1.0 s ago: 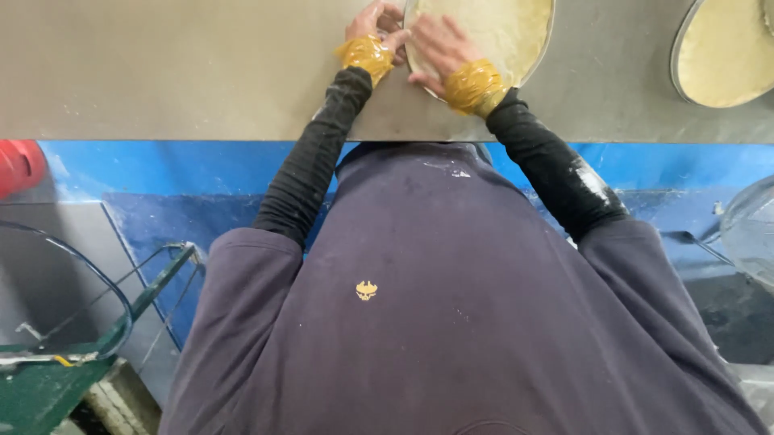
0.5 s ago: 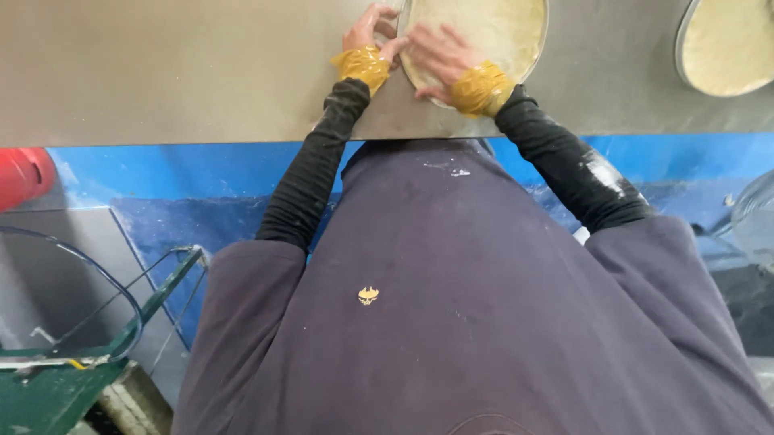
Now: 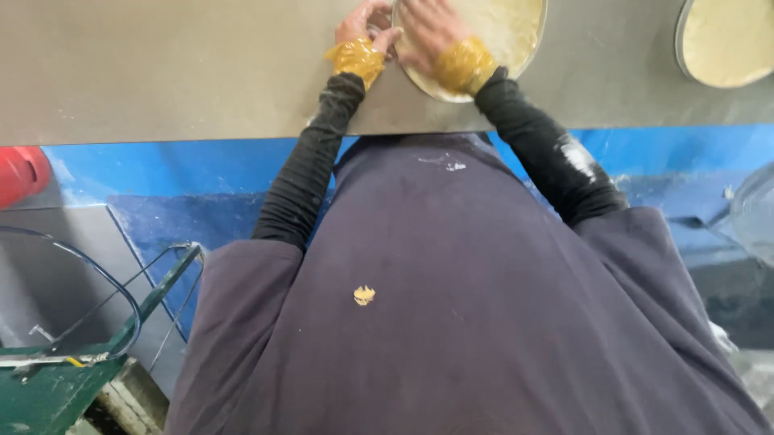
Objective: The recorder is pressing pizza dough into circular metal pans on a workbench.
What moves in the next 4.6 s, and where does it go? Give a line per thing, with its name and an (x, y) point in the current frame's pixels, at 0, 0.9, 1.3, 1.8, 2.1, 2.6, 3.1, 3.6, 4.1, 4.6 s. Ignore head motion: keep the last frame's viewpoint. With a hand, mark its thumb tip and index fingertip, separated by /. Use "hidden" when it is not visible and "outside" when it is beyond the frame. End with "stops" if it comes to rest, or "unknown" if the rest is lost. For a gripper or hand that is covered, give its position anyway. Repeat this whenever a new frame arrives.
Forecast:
round metal pan with pizza dough: (469, 24) (470, 10) (471, 6) (467, 8) (470, 11) (468, 23) (467, 22) (473, 17) (468, 22) (463, 18)
left hand: (401, 30)/(392, 11) (395, 19)/(385, 11) (397, 21)/outside (400, 27)/outside (398, 24)/outside (398, 24)/(394, 1) (395, 28)/outside (396, 30)/outside (401, 26)/outside (486, 29)/(466, 1)
right hand: (405, 59)/(407, 16) (397, 69)/(398, 18) (402, 23)/outside (407, 52)/(405, 8) (403, 75)/(398, 27) (407, 82)/(406, 41) (403, 30)/outside (427, 5)/outside (494, 14)/(494, 12) (548, 8)/(553, 8)

